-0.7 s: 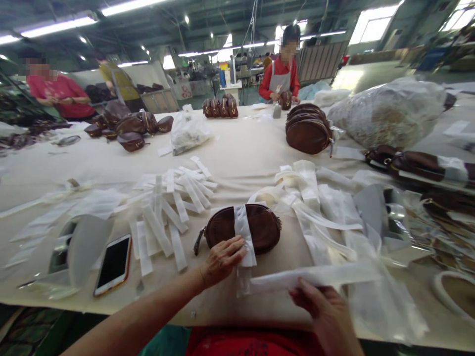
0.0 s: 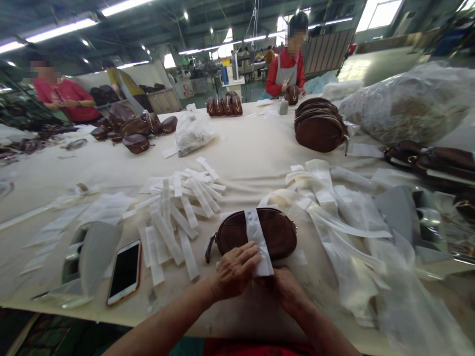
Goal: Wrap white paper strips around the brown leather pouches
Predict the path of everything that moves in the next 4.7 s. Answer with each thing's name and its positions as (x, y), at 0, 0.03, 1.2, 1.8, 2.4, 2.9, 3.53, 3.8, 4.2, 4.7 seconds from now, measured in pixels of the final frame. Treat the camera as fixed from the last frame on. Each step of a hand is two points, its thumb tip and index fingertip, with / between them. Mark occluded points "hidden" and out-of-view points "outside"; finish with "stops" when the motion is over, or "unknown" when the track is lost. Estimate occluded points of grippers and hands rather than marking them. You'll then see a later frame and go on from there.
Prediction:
long white paper strip: (261, 284) (261, 283) (260, 292) (259, 292) hidden hidden (265, 294) (262, 288) (261, 255) (258, 249)
left hand: (251, 268)/(261, 259) (251, 268)/(261, 259) (256, 270)/(260, 264) (258, 273)/(262, 265) (252, 281)/(259, 266) (258, 269)/(257, 272) (259, 265)/(262, 259) (259, 265)/(263, 259) (257, 280)/(260, 269) (255, 260)/(257, 261)
right hand: (259, 261)/(261, 274) (260, 263)/(263, 275) (280, 303)/(260, 303) (276, 301)/(263, 303) (275, 293)/(260, 291) (275, 297)/(262, 295) (273, 324)/(267, 319) (278, 302)/(268, 304) (261, 240)/(255, 245) (257, 236)/(258, 240)

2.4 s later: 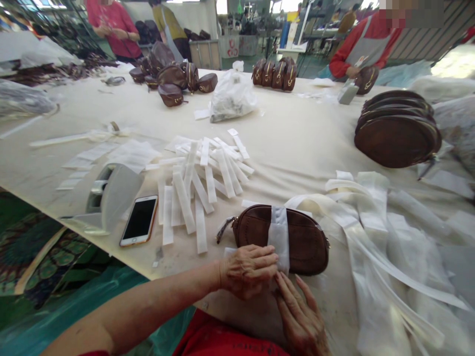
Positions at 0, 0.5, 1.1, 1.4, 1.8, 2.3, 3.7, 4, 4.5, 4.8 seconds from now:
long white paper strip: hidden hidden (275, 302) (277, 300) (281, 261) (279, 253) hidden hidden hidden hidden
left hand: (264, 283)/(276, 271) (274, 274)/(271, 274) (277, 271)/(281, 265) (277, 271)/(282, 265) (267, 282)/(273, 271) (275, 265)/(275, 265) (280, 264)/(293, 259) (284, 265)/(294, 261) (279, 264)/(289, 259) (278, 271)/(282, 256)
right hand: (286, 305)/(269, 295) (286, 311)/(271, 301) (279, 339)/(271, 327) (297, 327)/(281, 320) (290, 248)/(282, 251) (282, 238)/(280, 242) outside unknown

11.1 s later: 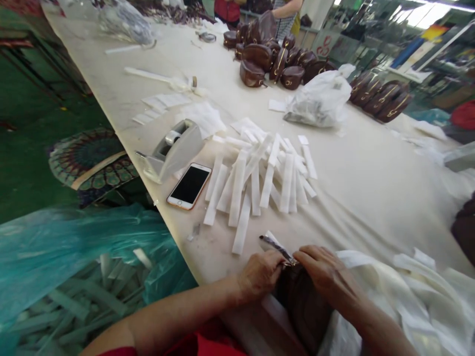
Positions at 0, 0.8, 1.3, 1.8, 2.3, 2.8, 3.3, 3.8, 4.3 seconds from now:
small brown hang tag with string: hidden hidden hidden hidden hidden (311, 251) (303, 246) (294, 231) (299, 250)
left hand: (281, 267)/(289, 266) (281, 268)/(285, 260) (258, 253)/(259, 247) (258, 249)/(257, 243) (276, 258)/(280, 255) (282, 260)/(277, 259) (278, 252)/(271, 252) (275, 251)/(273, 252) (278, 246)/(279, 237)
right hand: (305, 261)/(293, 265) (296, 263)/(285, 272) (287, 259)/(277, 264) (282, 259)/(280, 265) (284, 257)/(283, 266) (308, 248)/(306, 253) (301, 243)/(299, 237) (289, 236)/(293, 223) (299, 252)/(302, 241)

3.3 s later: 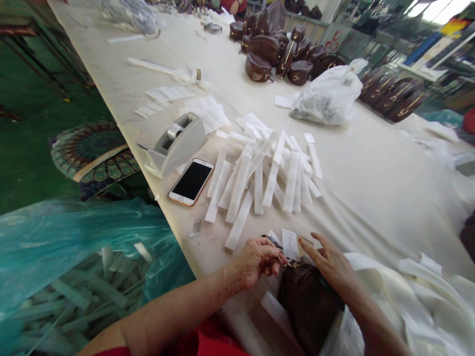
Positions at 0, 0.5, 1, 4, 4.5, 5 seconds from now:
small brown hang tag with string: (306, 247) (298, 232) (303, 252) hidden hidden hidden
brown oval leather pouch: hidden hidden hidden outside outside (443, 282)
left hand: (281, 253)/(274, 253) (277, 251)/(276, 252) (281, 247)/(283, 237) unknown
right hand: (304, 243)/(302, 238) (293, 237)/(297, 223) (303, 254)/(306, 242) outside outside outside

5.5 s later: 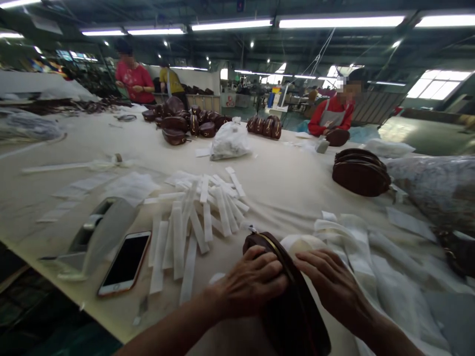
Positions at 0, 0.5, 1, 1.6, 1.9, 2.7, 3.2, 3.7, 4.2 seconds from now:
left hand: (278, 286)/(288, 281) (286, 294)/(279, 287) (275, 285)/(272, 285) (268, 274)/(265, 276) (262, 269)/(263, 260) (261, 263)/(263, 264) (255, 266)/(259, 264) (266, 269)/(270, 265) (276, 279)/(279, 272)
right hand: (314, 279)/(296, 271) (308, 305)/(299, 289) (301, 287)/(298, 273) (285, 273)/(280, 275) (286, 273)/(280, 275) (289, 273)/(285, 281) (289, 274)/(281, 273) (297, 275)/(286, 270) (304, 297)/(300, 291)

